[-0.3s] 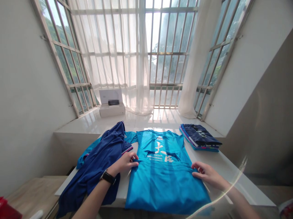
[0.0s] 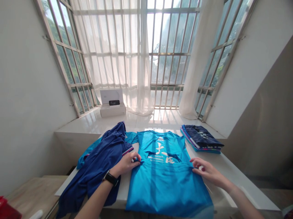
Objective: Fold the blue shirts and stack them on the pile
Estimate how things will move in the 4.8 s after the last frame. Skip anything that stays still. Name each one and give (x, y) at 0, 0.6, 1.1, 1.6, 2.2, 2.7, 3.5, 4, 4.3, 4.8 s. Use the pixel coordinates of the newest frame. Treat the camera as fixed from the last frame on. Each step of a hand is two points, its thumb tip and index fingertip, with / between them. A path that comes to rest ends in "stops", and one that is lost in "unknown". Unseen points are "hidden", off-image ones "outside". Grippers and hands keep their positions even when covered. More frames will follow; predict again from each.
turquoise printed T-shirt: (165, 172) (165, 172) (165, 173) (165, 173) (166, 173) (167, 177) (165, 171) (167, 169) (164, 166) (164, 165)
left hand: (141, 163)/(140, 162) (141, 161)/(140, 159) (141, 164)/(140, 162) (141, 163)/(140, 162) (141, 163)/(140, 163) (139, 160)/(138, 159) (142, 153)/(140, 155) (143, 150)/(142, 152) (157, 163)/(155, 151) (157, 162)/(154, 150)
right hand: (191, 168)/(194, 170) (187, 166)/(187, 165) (188, 170)/(188, 167) (187, 168)/(185, 169) (187, 168)/(187, 169) (201, 166)/(200, 167) (184, 158)/(189, 162) (185, 154)/(190, 159) (172, 165)/(173, 155) (173, 167)/(176, 154)

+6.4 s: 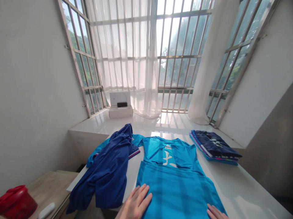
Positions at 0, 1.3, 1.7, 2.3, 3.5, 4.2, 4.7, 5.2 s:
turquoise printed T-shirt: (174, 179) hidden (172, 181) (166, 170) (166, 167) (168, 154) (163, 149) (165, 153)

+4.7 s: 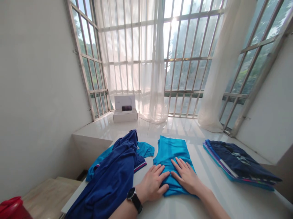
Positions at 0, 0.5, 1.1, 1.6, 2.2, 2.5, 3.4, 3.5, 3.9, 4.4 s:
turquoise printed T-shirt: (174, 163) (177, 168) (180, 168) (178, 168) (178, 169) (179, 168) (180, 168) (180, 168) (179, 172) (187, 197)
left hand: (169, 189)/(171, 173) (170, 202)/(171, 189) (162, 181)/(166, 183) (173, 212)/(172, 196) (174, 206)/(172, 200) (172, 189)/(173, 188) (166, 179)/(171, 179) (171, 190)/(174, 189) (171, 199)/(165, 194) outside/(167, 191)
right hand: (171, 172)/(171, 161) (181, 181)/(179, 175) (166, 190)/(166, 181) (174, 168)/(179, 176) (176, 166)/(179, 174) (176, 167)/(182, 176) (175, 175)/(172, 179) (178, 172)/(177, 176) (183, 178)/(184, 181) (179, 194)/(179, 195)

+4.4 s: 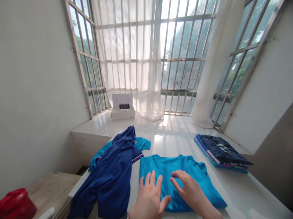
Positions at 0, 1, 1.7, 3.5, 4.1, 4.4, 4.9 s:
turquoise printed T-shirt: (178, 179) (186, 180) (171, 166) (169, 161) stops
left hand: (168, 196)/(161, 176) (169, 164)/(171, 161) (168, 162)/(164, 152) (177, 171)/(173, 179) (181, 181)/(182, 182) (182, 192)/(183, 184) (177, 188)/(182, 183)

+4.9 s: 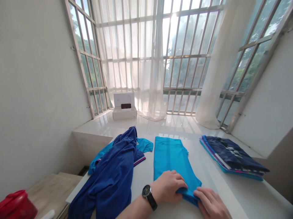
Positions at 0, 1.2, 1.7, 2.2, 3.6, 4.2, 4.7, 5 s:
turquoise printed T-shirt: (174, 165) (173, 165) (173, 165) (174, 168) (179, 188) (169, 154) (172, 157) (171, 157)
left hand: (183, 196)/(188, 190) (179, 193)/(185, 190) (181, 195)/(185, 190) (169, 198)/(174, 197) outside (161, 172)/(167, 167) (161, 160)/(160, 165) (161, 158)/(159, 163)
right hand: (198, 198)/(194, 194) (187, 196)/(186, 187) (190, 195)/(184, 189) (196, 200)/(187, 197) unknown

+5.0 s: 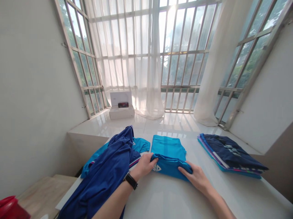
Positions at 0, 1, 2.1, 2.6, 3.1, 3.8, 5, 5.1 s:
turquoise printed T-shirt: (168, 157) (169, 157) (170, 158) (169, 156) (177, 163) (170, 156) stops
left hand: (158, 158)/(155, 163) (156, 158)/(152, 163) (158, 158)/(158, 153) (165, 169)/(166, 160) (171, 176)/(175, 170) (165, 168)/(159, 165) (169, 178)/(172, 169) (165, 177)/(169, 169)
right hand: (179, 166)/(181, 169) (182, 164)/(184, 168) (184, 162)/(186, 159) (174, 174)/(173, 162) (177, 169)/(179, 174) (187, 172)/(184, 171) (177, 176)/(174, 170) (179, 175)/(175, 171)

